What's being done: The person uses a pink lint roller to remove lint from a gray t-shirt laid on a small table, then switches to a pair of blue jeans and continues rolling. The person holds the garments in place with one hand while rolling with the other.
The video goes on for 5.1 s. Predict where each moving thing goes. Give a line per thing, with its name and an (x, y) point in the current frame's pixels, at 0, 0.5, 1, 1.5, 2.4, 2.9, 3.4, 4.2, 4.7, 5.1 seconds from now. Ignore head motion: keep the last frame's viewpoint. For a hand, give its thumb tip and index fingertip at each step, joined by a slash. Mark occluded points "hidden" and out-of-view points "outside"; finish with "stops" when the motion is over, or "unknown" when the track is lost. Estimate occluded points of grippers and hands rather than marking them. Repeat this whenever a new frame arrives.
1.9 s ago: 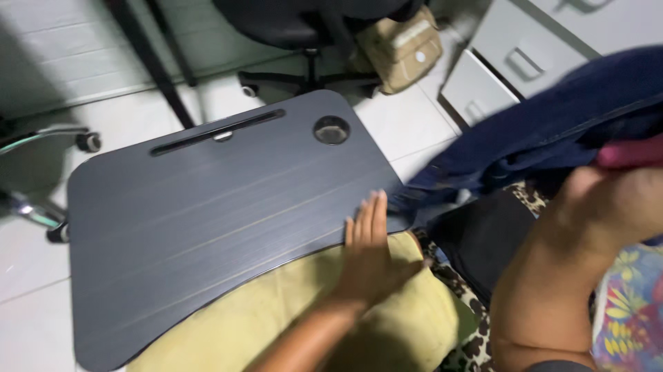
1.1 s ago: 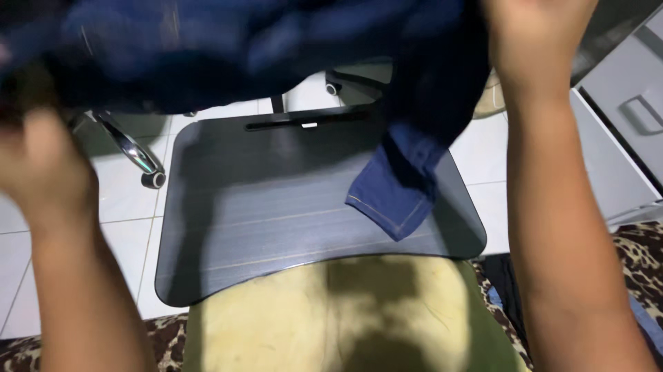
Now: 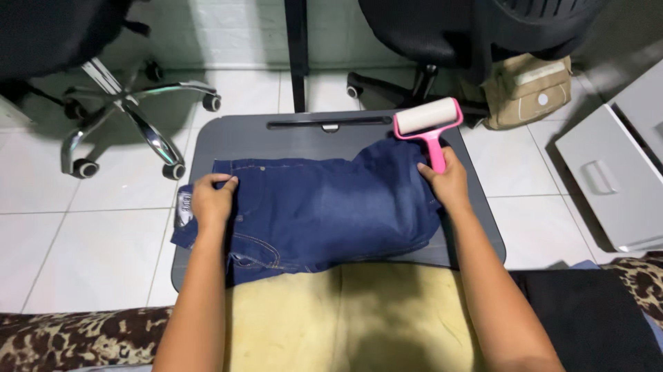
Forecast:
dark blue jeans: (321, 212) (295, 222) (292, 199) (313, 226) (314, 198) (318, 210) (331, 200) (318, 204) (320, 181) (320, 178)
pink lint roller: (429, 128) (631, 133) (612, 15) (455, 197) (530, 111) (460, 170) (528, 117) (386, 148) (357, 128) (358, 124)
right hand: (419, 167)/(432, 158) (556, 172)/(598, 161) (580, 67)/(600, 50) (463, 234)/(466, 223) (497, 159)/(512, 152) (456, 206)/(474, 198) (533, 163)/(546, 157) (387, 180)/(399, 166) (364, 152)/(378, 133) (363, 149)/(374, 131)

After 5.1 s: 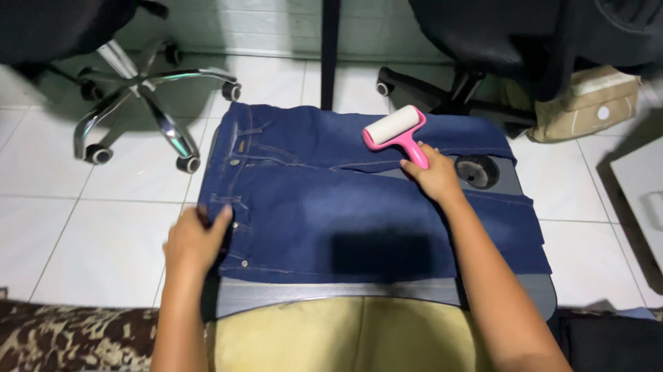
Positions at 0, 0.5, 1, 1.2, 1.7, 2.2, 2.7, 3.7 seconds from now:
dark blue jeans: (352, 191) (341, 191) (352, 187) (354, 186) (364, 190) (356, 191) (360, 197) (341, 200)
pink lint roller: (398, 134) (399, 130) (301, 198) (298, 201) (301, 203) (301, 202) (304, 208) (556, 194)
left hand: (228, 209)/(202, 214) (204, 272)/(185, 272) (209, 238)/(195, 237) (234, 183)/(216, 186) (253, 176)/(238, 159) (251, 160)/(249, 136) (252, 175)/(255, 164) (200, 248)/(180, 241)
right hand: (402, 163)/(415, 143) (402, 156)/(414, 150) (323, 220)/(329, 213) (321, 226)/(328, 215) (324, 231)/(331, 216) (321, 231)/(328, 217) (328, 238)/(335, 223) (522, 232)/(536, 235)

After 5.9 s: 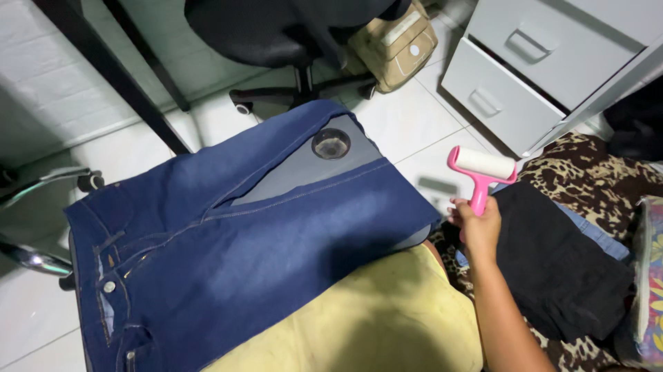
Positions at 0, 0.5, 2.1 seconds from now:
pink lint roller: (482, 174) (345, 179) (344, 176)
right hand: (457, 199)/(464, 196) (358, 213)/(363, 188) unknown

